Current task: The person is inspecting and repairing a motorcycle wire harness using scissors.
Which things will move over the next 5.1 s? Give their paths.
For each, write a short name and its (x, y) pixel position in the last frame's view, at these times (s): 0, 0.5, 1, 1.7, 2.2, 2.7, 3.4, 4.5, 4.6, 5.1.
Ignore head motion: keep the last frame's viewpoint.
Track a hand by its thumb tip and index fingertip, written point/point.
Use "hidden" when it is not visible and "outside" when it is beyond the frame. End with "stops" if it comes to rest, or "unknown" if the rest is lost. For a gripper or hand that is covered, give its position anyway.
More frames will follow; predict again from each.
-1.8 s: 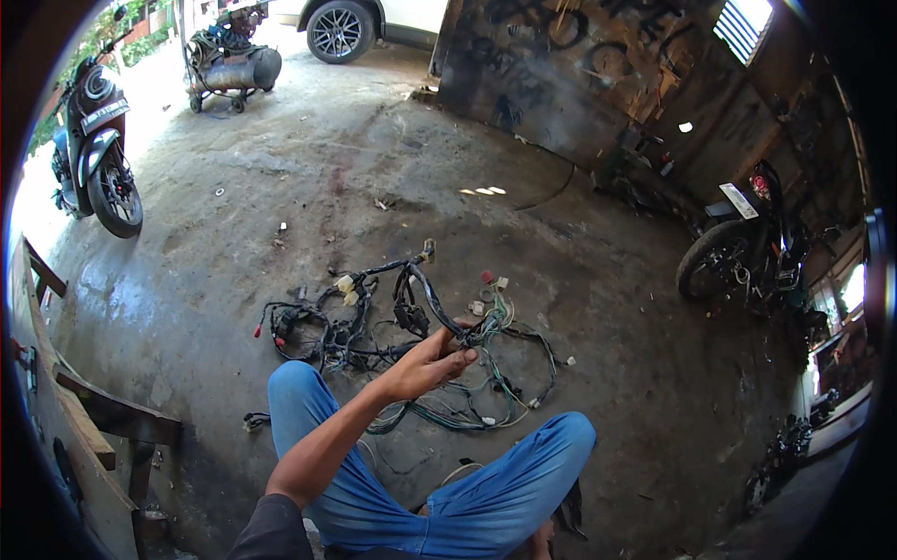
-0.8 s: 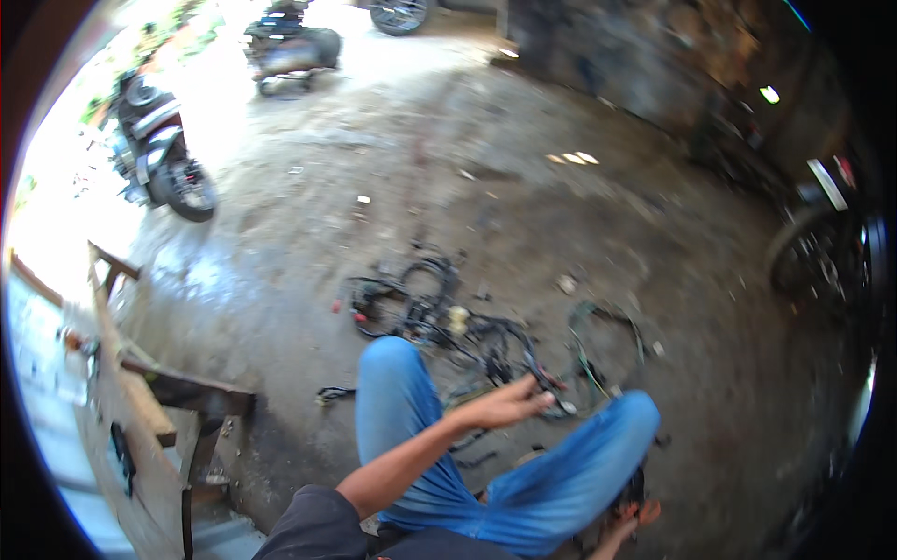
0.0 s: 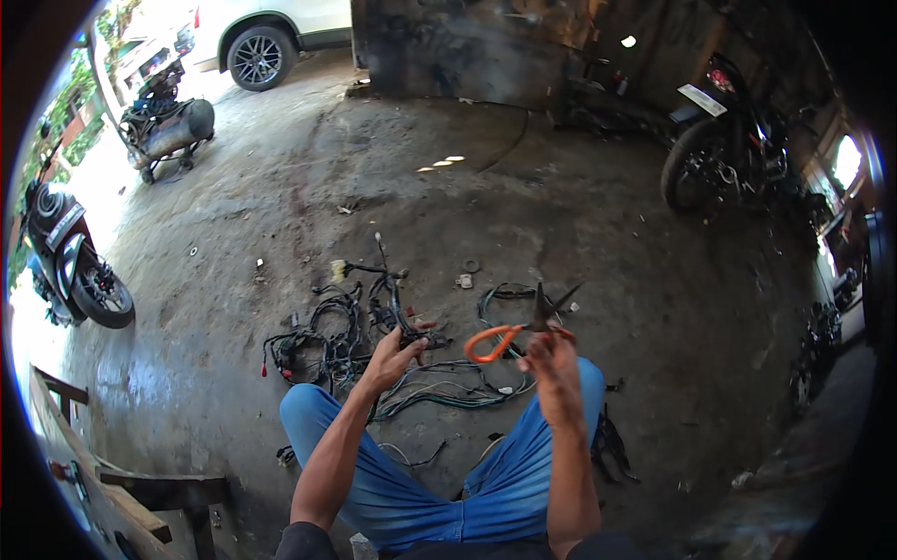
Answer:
black motorcycle wire harness: (406, 330) (401, 338) (425, 361) (438, 373) (436, 371) (441, 373) (442, 371) (430, 360) stops
orange-handled scissors: (524, 328) (451, 348) (478, 454) (476, 462) (478, 457) (480, 457) (480, 448) (459, 448) stops
left hand: (426, 339)/(428, 331) (421, 344)/(421, 338) (456, 379)/(448, 362) (443, 415)/(462, 385) (447, 412)/(463, 381) (450, 417)/(466, 387) (467, 412)/(465, 388) (423, 366)/(450, 378) (422, 365)/(452, 380) (431, 377)/(460, 381)
right hand: (542, 341)/(540, 342) (476, 319)/(440, 344) (477, 443)/(454, 459) (461, 462)/(462, 472) (469, 457)/(462, 468) (471, 455)/(458, 471) (509, 422)/(471, 475) (467, 433)/(448, 475) (468, 428)/(448, 473) (475, 421)/(446, 470)

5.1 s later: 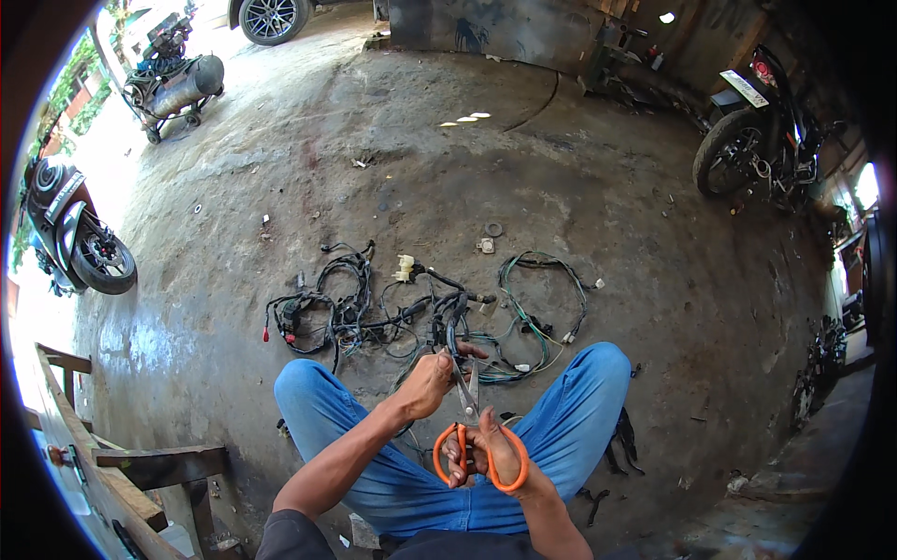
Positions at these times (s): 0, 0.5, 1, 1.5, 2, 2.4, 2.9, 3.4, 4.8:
black motorcycle wire harness: (451, 333) (446, 340) (452, 345) (455, 341) (451, 341) (467, 358) (468, 357) (468, 353) (442, 356)
orange-handled scissors: (475, 431) (484, 438) (493, 441) (485, 432) (559, 366) (511, 346) (516, 345) (514, 343) (490, 344)
left hand: (447, 355)/(477, 357) (478, 386)/(478, 350) (478, 408)/(476, 367) (484, 394)/(480, 370) (468, 376)/(471, 372) (466, 407)/(472, 391) (472, 405)/(477, 389) (478, 401)/(474, 382) (424, 314)/(433, 319)
right hand: (494, 408)/(458, 458) (511, 412)/(467, 467) (519, 407)/(485, 468) (501, 408)/(469, 447) (570, 349)/(536, 376) (472, 350)/(493, 352) (483, 351)/(493, 350) (482, 347)/(500, 346) (474, 347)/(487, 342)

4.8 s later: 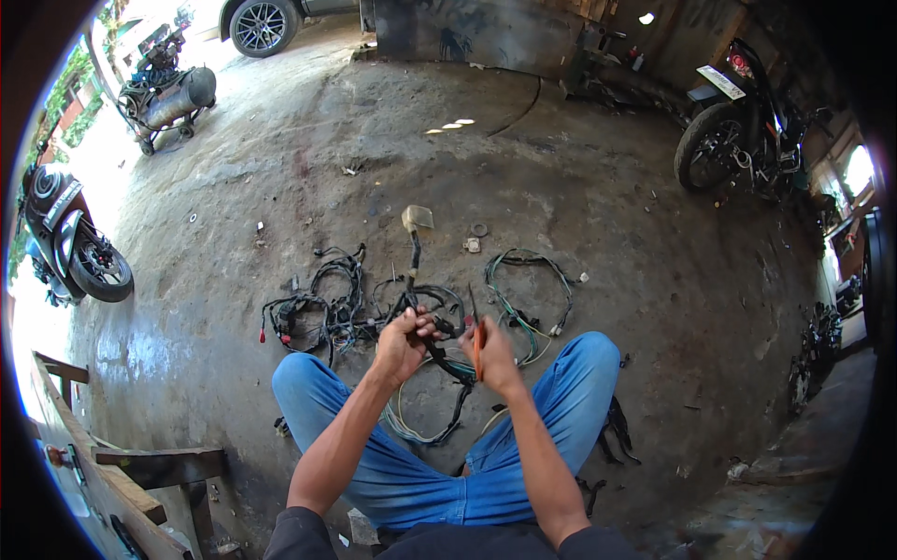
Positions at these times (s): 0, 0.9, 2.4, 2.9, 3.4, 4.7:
orange-handled scissors: (478, 336) (516, 362) stops
left hand: (413, 306)/(421, 311) (368, 303)/(384, 314) (385, 310)/(393, 318) (381, 308)/(394, 323) (401, 300)/(415, 319) (405, 301)/(427, 305)
right hand: (462, 339)/(474, 334) (435, 355)/(443, 329) (425, 357)/(429, 340) (429, 360)/(428, 355) (448, 370)/(444, 363) (423, 377)/(439, 357)

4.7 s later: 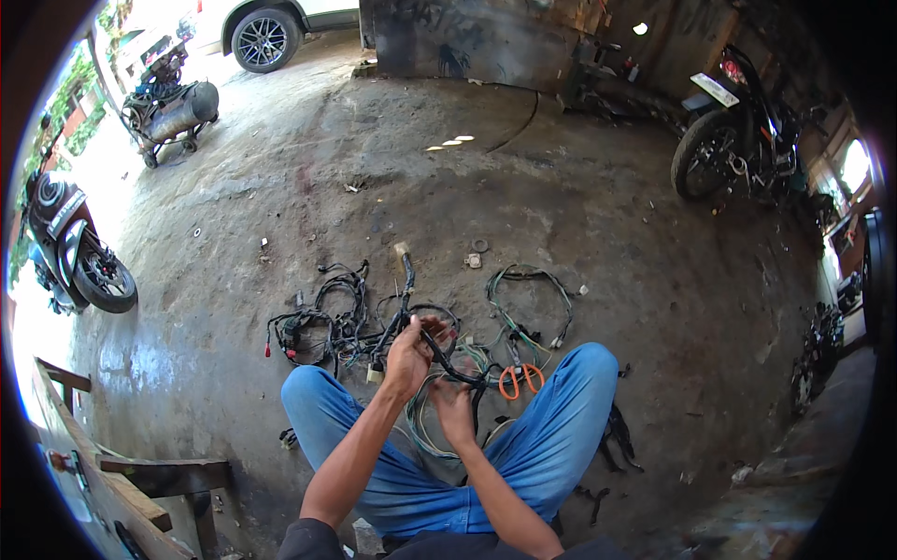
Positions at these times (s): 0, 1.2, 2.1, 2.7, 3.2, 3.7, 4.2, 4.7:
strip of black tape: hidden (464, 334) (472, 336) (477, 337) (459, 355) (439, 375) (473, 334) (461, 346)
left hand: (408, 318)/(430, 322) (444, 337)/(448, 346) (437, 330)/(438, 332) (456, 346)/(457, 347) (433, 323)/(449, 333) (437, 335)/(449, 333) (438, 335)/(447, 345) (443, 331)/(456, 331)
right hand: (426, 392)/(441, 372) (477, 317)/(473, 328) (444, 363)/(439, 356) (497, 320)/(492, 322) (457, 393)/(458, 377) (439, 377)/(430, 385) (497, 313)/(500, 314) (444, 365)/(474, 347)

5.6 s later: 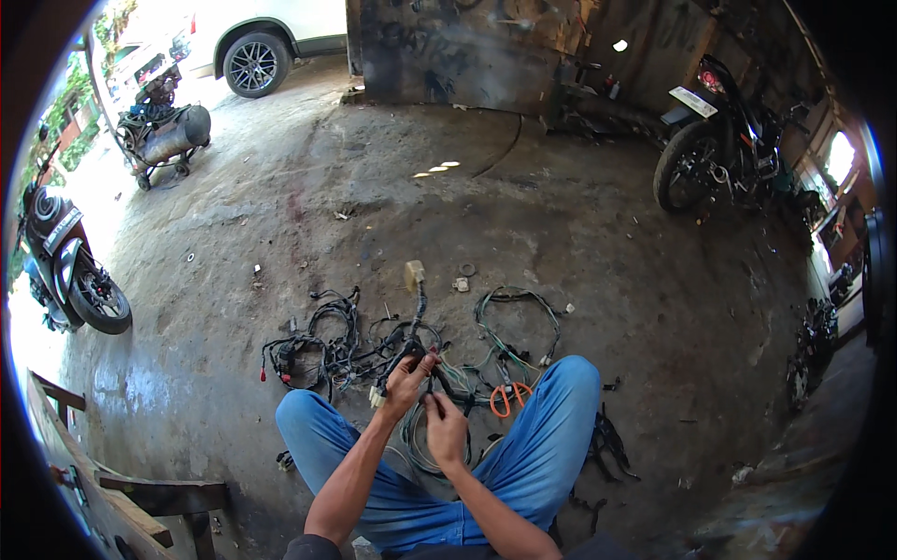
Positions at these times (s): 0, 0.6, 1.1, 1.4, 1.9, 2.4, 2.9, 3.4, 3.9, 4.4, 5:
black motorcycle wire harness: (437, 372) (437, 363) (436, 359) (437, 362) (443, 358) (456, 341) (484, 330) (487, 334) (479, 336) (478, 342) (481, 348)
strip of black tape: (430, 388) (451, 352) hidden hidden hidden (336, 298) (394, 340) (407, 340) (398, 335) hidden hidden
left hand: (429, 356)/(438, 361) (422, 351)/(436, 355) (426, 350)/(438, 358) (427, 353)/(435, 363) (428, 357)/(427, 381) (340, 305)/(346, 306) (397, 349)/(389, 342) (406, 342)/(407, 338) (390, 331)/(399, 330) (667, 465)/(702, 426) (651, 439)/(673, 412)
right hand: (431, 394)/(430, 395) (470, 340)/(472, 339) (437, 374)/(438, 380) (442, 376)/(444, 373) (458, 365)/(462, 356) (464, 352)/(460, 351) (493, 337)/(475, 336) (494, 340)/(477, 339) (485, 343)/(471, 340) (482, 350)/(468, 348) (487, 353)/(473, 350)

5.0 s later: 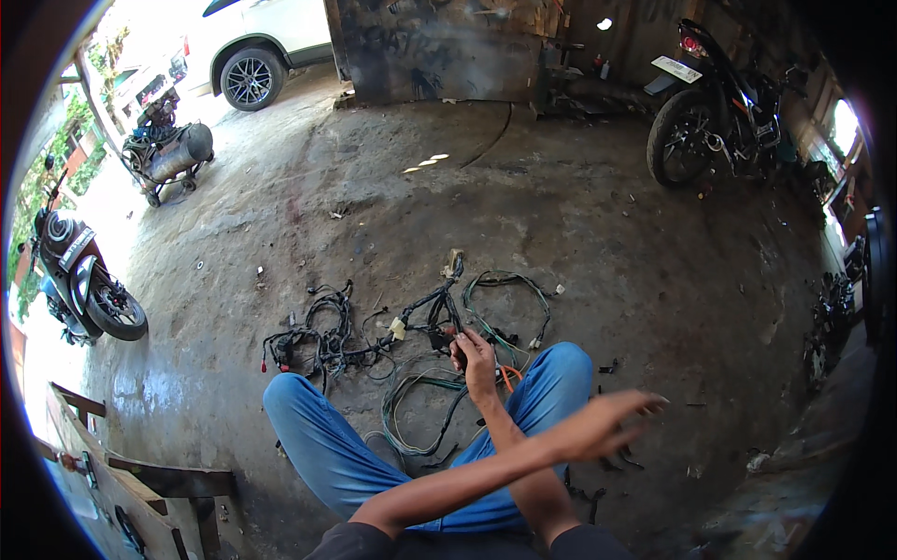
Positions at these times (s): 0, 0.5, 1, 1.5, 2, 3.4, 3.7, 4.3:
black motorcycle wire harness: (457, 330) (427, 340) (413, 358) (401, 345) (386, 359) (387, 344) (388, 348) (390, 356)
left hand: (632, 424)/(655, 394) (420, 336)/(419, 332) (407, 352)/(403, 349) (398, 350)/(402, 351) (379, 323)/(372, 332) (372, 310)/(368, 325) stops
right hand: (462, 336)/(450, 333) (432, 355)/(428, 344) (420, 369)/(420, 352) (417, 362)/(414, 342) (408, 371)/(406, 355) (395, 354)/(398, 330) (389, 361)/(391, 345) (383, 375)/(385, 376)

